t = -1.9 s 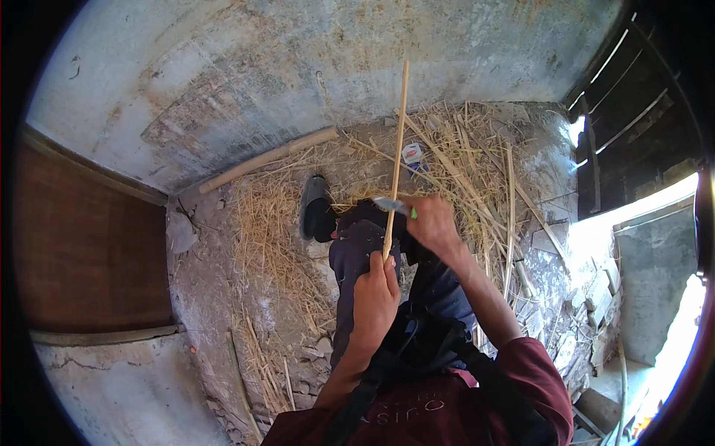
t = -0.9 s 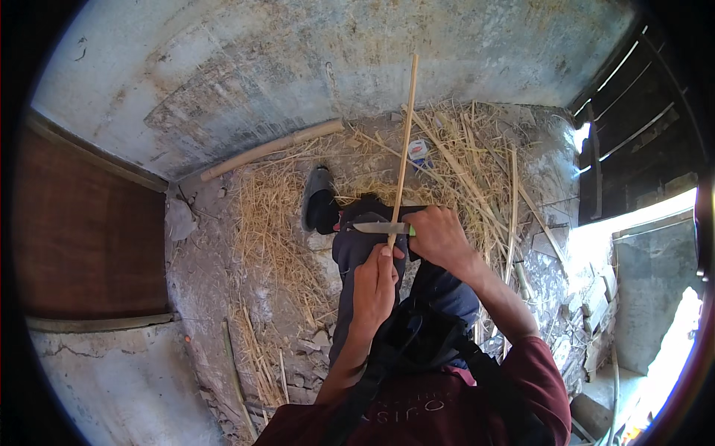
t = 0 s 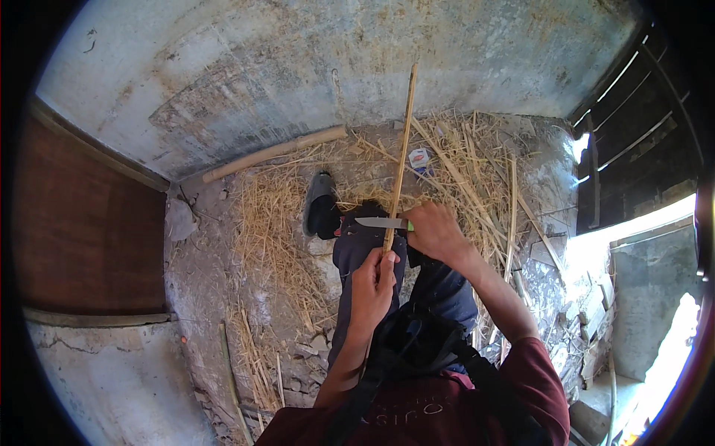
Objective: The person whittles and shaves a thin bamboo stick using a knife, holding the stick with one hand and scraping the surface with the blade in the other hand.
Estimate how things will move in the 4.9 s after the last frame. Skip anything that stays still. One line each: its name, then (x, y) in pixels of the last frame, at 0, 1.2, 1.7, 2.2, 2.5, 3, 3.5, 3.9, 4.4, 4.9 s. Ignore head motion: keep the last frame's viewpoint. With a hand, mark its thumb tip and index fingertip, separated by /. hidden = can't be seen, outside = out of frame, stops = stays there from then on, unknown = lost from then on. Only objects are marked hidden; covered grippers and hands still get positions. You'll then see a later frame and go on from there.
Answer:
thin bamboo stick: (397, 195) (383, 192) (394, 196) (393, 197) (395, 201) (396, 197) (392, 197) (392, 197) (394, 194) (388, 208)
knife with green handle: (400, 224) (396, 203) (394, 227) (414, 187) (408, 189) (409, 144) (408, 121) (405, 93) (482, 135) (479, 183)
left hand: (390, 252)/(396, 262) (379, 257)/(384, 269) (389, 266)/(384, 269) (390, 266)/(383, 271) (392, 266)/(386, 269) (394, 264)/(386, 270) (394, 264)/(385, 269) (392, 265)/(386, 267) (387, 265)/(387, 272) (370, 255)/(382, 277)
right hand: (413, 227)/(407, 215) (411, 204)/(404, 196) (410, 231)/(402, 222) (421, 194)/(418, 187) (422, 195)/(419, 187) (420, 154)/(419, 150) (419, 129)/(423, 122) (422, 103)/(424, 98) (478, 136)/(483, 137) (472, 178)/(476, 172)

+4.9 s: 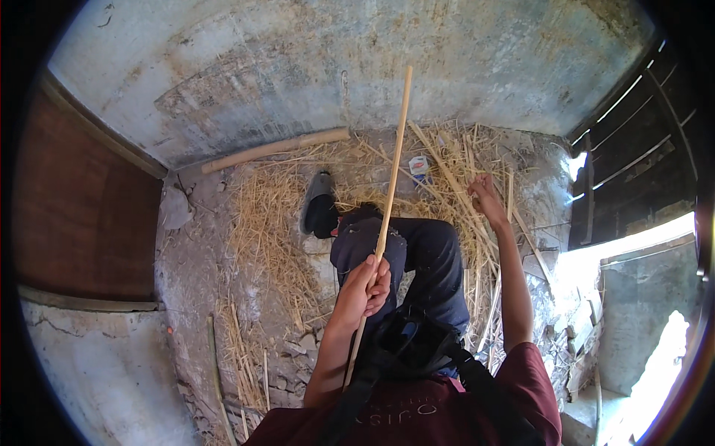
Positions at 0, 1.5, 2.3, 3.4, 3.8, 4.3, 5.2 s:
knife with green handle: (474, 192) (390, 236) (409, 201) (399, 205) (412, 184) (406, 183) (416, 136)
left hand: (369, 255)/(379, 277) (384, 261)/(386, 278) stops
right hand: (467, 186)/(471, 181) (395, 247)/(401, 243) (408, 210)/(414, 209) (400, 218)/(408, 215) (409, 197)/(414, 195) (405, 191)/(415, 191) (418, 144)/(423, 145)

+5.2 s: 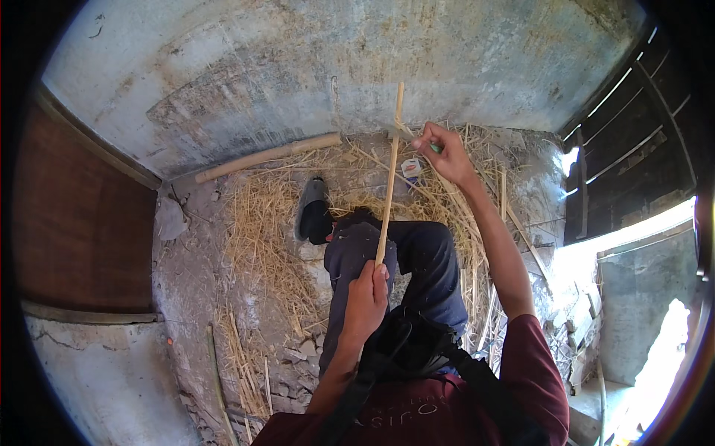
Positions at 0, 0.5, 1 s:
knife with green handle: (416, 139) (416, 120) (394, 210)
right hand: (418, 147)/(423, 148) (419, 123)/(427, 124) (402, 213)/(410, 211)

